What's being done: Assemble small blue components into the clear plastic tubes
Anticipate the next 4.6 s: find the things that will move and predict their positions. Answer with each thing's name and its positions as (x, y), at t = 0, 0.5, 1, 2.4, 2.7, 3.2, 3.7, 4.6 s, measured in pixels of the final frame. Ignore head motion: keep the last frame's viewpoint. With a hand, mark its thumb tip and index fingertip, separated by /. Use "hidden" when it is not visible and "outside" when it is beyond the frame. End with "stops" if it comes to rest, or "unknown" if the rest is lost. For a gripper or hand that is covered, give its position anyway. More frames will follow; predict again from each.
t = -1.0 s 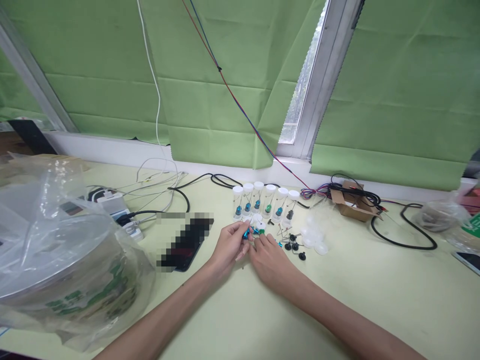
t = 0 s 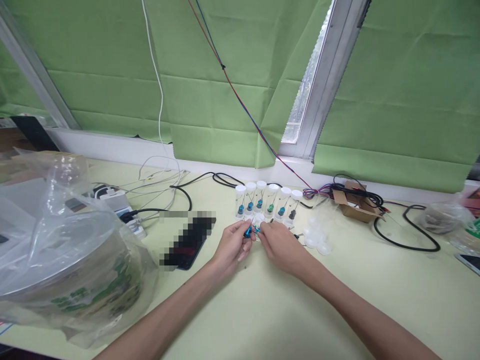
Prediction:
small blue component with thin metal stem: (248, 232) (253, 239) (254, 241) (252, 240) (252, 239) (242, 228) stops
left hand: (254, 219)/(254, 230) (257, 229)/(258, 236) (257, 232)/(259, 238) (255, 228)/(258, 235) (256, 226)/(260, 235) (246, 218)/(248, 225) stops
right hand: (262, 235)/(262, 241) (261, 228)/(258, 235) (260, 233)/(256, 239) (261, 230)/(258, 238) (262, 229)/(258, 236) (267, 223)/(264, 227) (257, 238)/(257, 240) (275, 238)/(264, 239)

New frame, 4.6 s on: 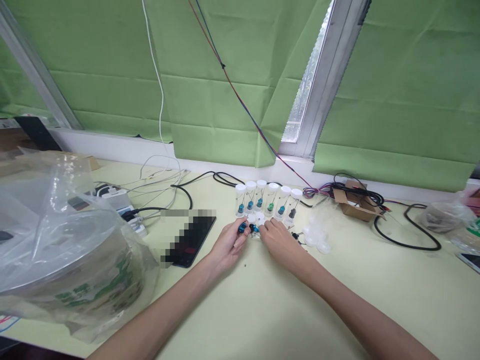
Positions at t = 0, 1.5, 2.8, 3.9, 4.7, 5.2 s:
small blue component with thin metal stem: (242, 228) (244, 230) (250, 238) (251, 238) (250, 236) (249, 234)
left hand: (246, 217)/(248, 225) (250, 217)/(250, 230) (258, 225)/(255, 239) (258, 224)/(255, 240) (257, 223)/(255, 237) (254, 220)/(254, 232)
right hand: (275, 237)/(264, 238) (264, 245)/(252, 237) (261, 222)/(260, 231) stops

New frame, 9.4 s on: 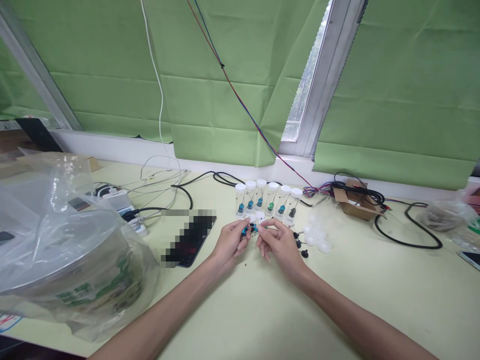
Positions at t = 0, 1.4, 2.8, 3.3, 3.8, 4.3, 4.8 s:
small blue component with thin metal stem: (245, 232) (256, 239) hidden (259, 239) hidden hidden hidden
left hand: (251, 217)/(250, 232) (263, 224)/(263, 237) (272, 233)/(271, 245) (267, 228)/(265, 242) (264, 226)/(263, 240) (263, 225)/(263, 240) (265, 227)/(268, 231)
right hand: (259, 226)/(261, 229) (274, 225)/(268, 238) (278, 230)/(273, 244) (276, 232)/(274, 235) (273, 237)/(269, 242) (274, 238)/(270, 242) (274, 239)/(271, 245)

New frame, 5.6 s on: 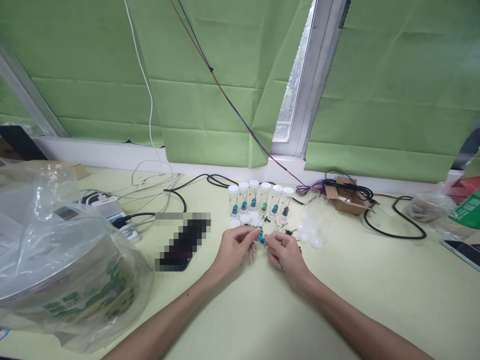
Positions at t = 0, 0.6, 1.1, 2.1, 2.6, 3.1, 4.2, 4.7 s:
right hand: (264, 233)/(268, 247) (262, 238)/(261, 234) (265, 235)/(264, 239) (268, 231)/(268, 233) (266, 236)/(266, 234) (267, 232)/(268, 244) (263, 239)/(258, 235) (267, 233)/(266, 244)

